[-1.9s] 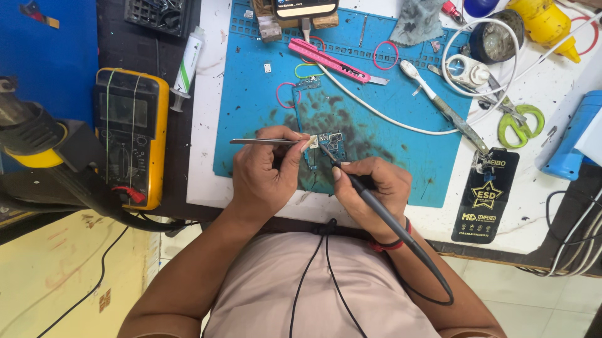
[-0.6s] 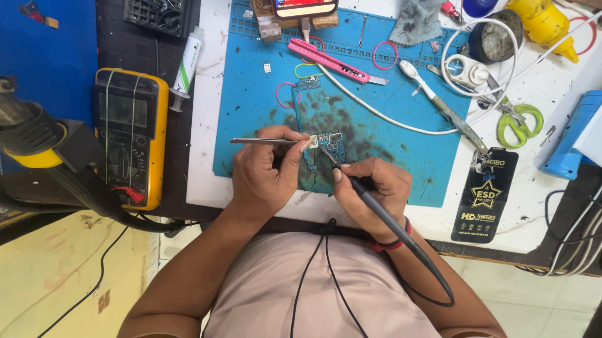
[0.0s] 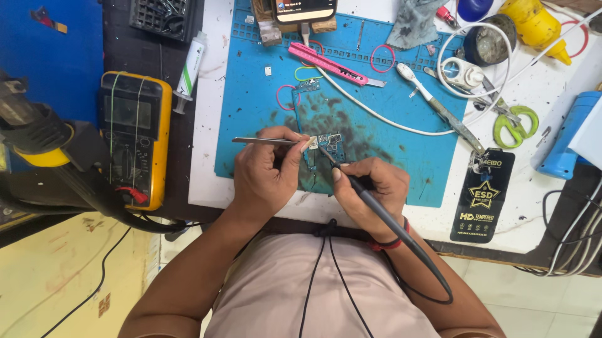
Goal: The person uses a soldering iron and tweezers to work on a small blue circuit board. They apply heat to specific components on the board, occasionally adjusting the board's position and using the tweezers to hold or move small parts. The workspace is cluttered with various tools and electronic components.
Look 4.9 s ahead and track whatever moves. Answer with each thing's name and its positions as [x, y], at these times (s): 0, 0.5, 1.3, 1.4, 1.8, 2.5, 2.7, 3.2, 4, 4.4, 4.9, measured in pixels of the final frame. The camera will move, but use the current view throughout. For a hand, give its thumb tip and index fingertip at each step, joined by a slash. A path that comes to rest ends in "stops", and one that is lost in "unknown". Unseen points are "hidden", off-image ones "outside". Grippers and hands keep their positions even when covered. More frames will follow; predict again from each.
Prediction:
black soldering iron: [374, 204] [370, 203] [368, 201] [368, 201] [364, 202] [371, 203] [359, 199] [340, 198] [356, 204] [353, 200] [351, 207]
metal tweezers: [270, 141] [269, 142] [274, 144] [271, 144] [272, 143] [270, 147] [246, 138] [238, 136] [258, 143] stops
small blue circuit board: [323, 146] [323, 145] [323, 144] [322, 144] [322, 145] [322, 147] [314, 142] [278, 138] [309, 144] stops
left hand: [304, 142]/[295, 137] [304, 142]/[295, 135] [306, 142]/[297, 136] [304, 141]/[296, 134] [302, 141]/[295, 135] [301, 146]/[296, 140] [282, 142]/[278, 130] [264, 124]/[268, 118] [291, 142]/[282, 136] stops
right hand: [338, 171]/[347, 170] [334, 168]/[345, 166] [334, 168]/[344, 166] [334, 168]/[345, 166] [332, 170]/[342, 168] [338, 168]/[345, 162] [328, 171]/[350, 143] [321, 179]/[342, 141] [322, 171]/[334, 169] [321, 170]/[332, 168] [318, 174]/[329, 171]

